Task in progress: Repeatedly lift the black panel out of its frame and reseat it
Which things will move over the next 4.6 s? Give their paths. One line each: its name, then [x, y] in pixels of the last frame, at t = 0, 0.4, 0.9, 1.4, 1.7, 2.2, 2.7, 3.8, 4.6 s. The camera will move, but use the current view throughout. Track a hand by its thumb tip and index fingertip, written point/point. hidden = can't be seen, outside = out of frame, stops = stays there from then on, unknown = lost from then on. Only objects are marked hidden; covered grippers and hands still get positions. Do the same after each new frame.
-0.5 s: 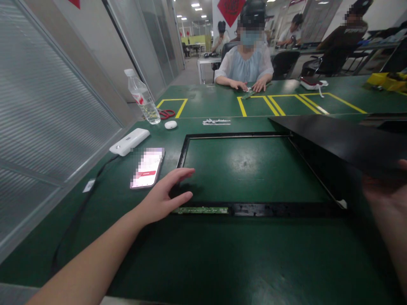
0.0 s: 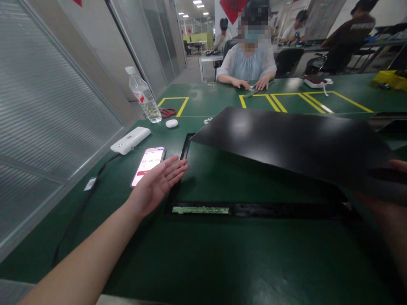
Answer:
glossy black panel: [296, 146] [257, 163] [233, 160] [240, 163] [243, 164] [244, 164] stops
left hand: [168, 162]/[179, 157] [164, 168]/[174, 154] [159, 165]/[168, 152] [176, 171]/[181, 159] [181, 172]/[186, 161] [185, 172]/[187, 161] [187, 175]/[190, 162] [190, 177]/[193, 165] [189, 178]/[189, 159]

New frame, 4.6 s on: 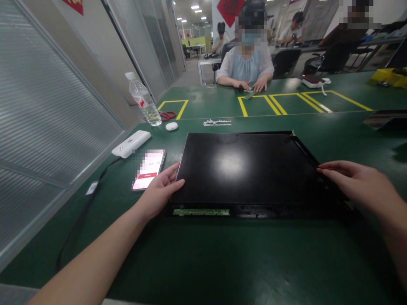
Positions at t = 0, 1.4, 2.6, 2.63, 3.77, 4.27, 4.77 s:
left hand: [190, 180]/[189, 161] [186, 182]/[186, 166] [185, 184]/[186, 168] [185, 184]/[186, 168] [182, 183]/[182, 169] [178, 181]/[187, 173] [178, 174]/[182, 163]

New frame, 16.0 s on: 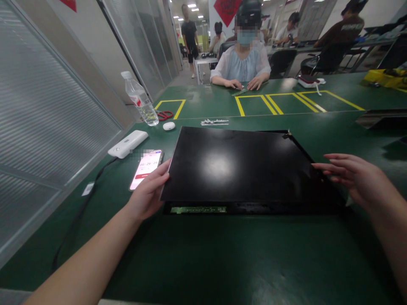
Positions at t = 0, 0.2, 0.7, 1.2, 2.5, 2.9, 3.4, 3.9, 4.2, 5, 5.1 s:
left hand: [174, 174]/[182, 156] [177, 176]/[183, 156] [178, 175]/[183, 159] [178, 174]/[183, 159] [179, 175]/[182, 161] [180, 174]/[182, 160] [180, 174]/[182, 160] [181, 178]/[181, 163] [183, 181]/[184, 167] stops
right hand: [327, 164]/[327, 158] [322, 165]/[324, 158] [312, 167]/[315, 162] [310, 169]/[311, 164] [316, 168]/[313, 166] [324, 160]/[315, 162] [320, 160]/[314, 164] stops

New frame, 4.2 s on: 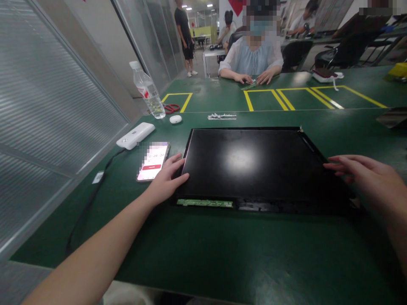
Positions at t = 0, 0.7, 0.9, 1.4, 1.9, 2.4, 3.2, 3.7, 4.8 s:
left hand: [189, 174]/[190, 161] [192, 176]/[194, 163] [191, 175]/[193, 162] [189, 175]/[191, 161] [190, 175]/[191, 160] [191, 196]/[196, 179] [190, 192]/[198, 186] stops
right hand: [336, 160]/[330, 162] [335, 160]/[330, 162] [335, 161]/[330, 163] [334, 161]/[329, 163] [333, 162]/[329, 165] [330, 166]/[330, 166] [316, 170]/[309, 166] [311, 186]/[307, 163] [311, 197]/[305, 164]

